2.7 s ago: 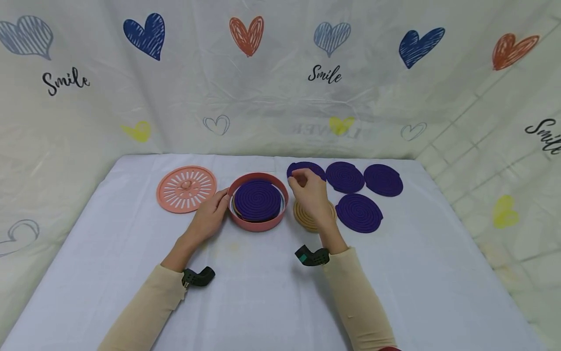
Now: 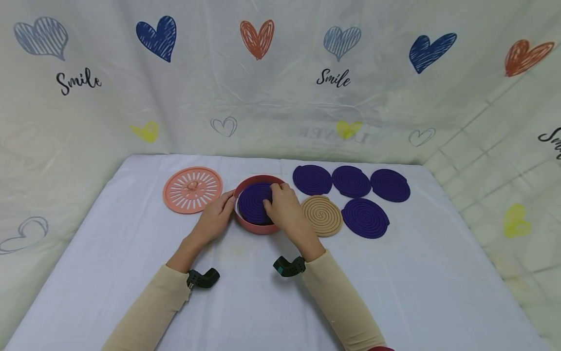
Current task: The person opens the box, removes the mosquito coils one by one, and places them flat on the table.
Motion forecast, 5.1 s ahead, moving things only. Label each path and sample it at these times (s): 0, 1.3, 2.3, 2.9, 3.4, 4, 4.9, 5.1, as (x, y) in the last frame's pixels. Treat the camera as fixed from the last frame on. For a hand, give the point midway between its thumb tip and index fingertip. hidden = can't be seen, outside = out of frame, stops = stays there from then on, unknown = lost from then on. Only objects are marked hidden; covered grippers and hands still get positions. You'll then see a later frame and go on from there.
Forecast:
purple mosquito coil: (260, 203) (258, 202) (258, 201) (257, 200) (258, 197) (262, 195) (268, 195) (271, 195)
right hand: (275, 194) (278, 188) (275, 192) (274, 192) (276, 191) (280, 189) (289, 189) (292, 189)

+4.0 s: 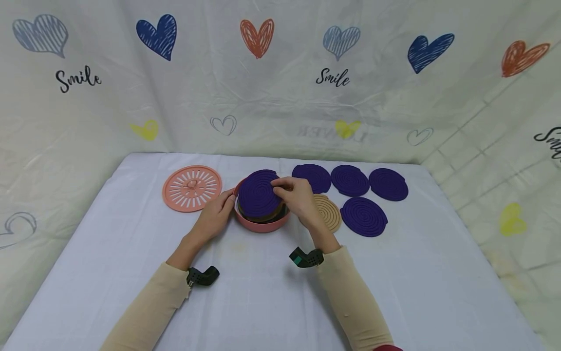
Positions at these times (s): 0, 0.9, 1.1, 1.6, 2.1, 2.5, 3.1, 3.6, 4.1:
purple mosquito coil: (261, 194) (268, 193) (271, 193) (281, 191) (291, 189) (300, 187) (312, 185) (320, 186) (334, 182)
right hand: (280, 188) (288, 188) (291, 188) (302, 186) (313, 184) (322, 183) (335, 182) (342, 183) (355, 180)

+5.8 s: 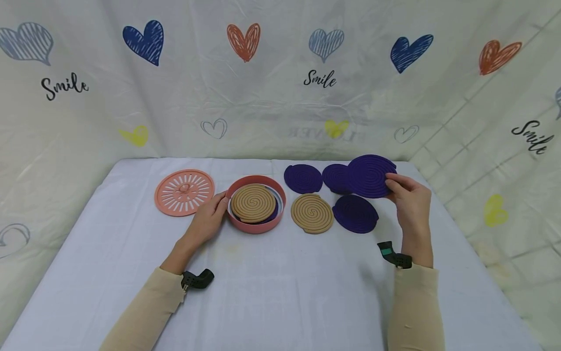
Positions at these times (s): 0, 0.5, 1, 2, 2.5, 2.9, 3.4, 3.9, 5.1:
purple mosquito coil: (372, 176) (381, 179) (387, 183) (398, 191) (402, 198) (402, 204) (402, 208) (400, 210) (401, 214)
right hand: (394, 177) (403, 180) (411, 184) (421, 193) (424, 200) (423, 205) (423, 209) (421, 212) (432, 216)

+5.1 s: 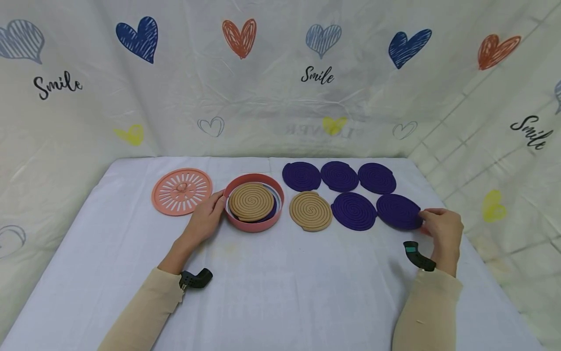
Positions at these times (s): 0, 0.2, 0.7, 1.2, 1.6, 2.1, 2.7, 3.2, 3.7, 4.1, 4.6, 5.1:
right hand: (430, 213) (430, 213) (431, 208) (422, 199) (414, 193) (406, 185) (392, 178) (381, 175) (374, 174) (363, 174) (341, 176) (322, 175)

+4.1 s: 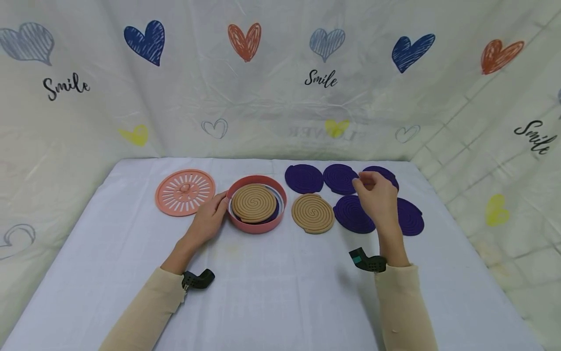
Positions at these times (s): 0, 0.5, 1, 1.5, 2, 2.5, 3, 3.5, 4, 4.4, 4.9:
right hand: (366, 177) (343, 178) (324, 178) (307, 181) (289, 184) (277, 190) (272, 194) (270, 201) (267, 197) stops

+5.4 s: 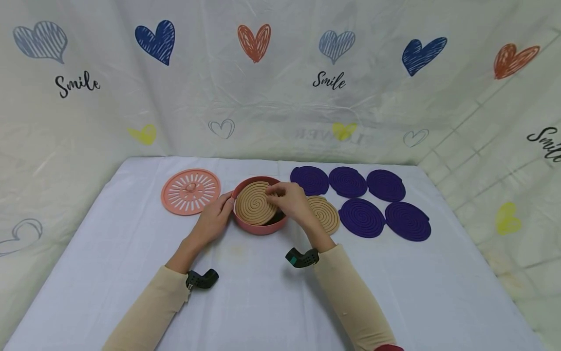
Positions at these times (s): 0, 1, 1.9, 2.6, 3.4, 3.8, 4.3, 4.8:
tan mosquito coil: (257, 204) (260, 200) (266, 196) (278, 200) (295, 216) (303, 225) (313, 236) (319, 250)
right hand: (273, 196) (277, 194) (286, 191) (300, 195) (316, 210) (324, 219) (335, 230) (341, 242)

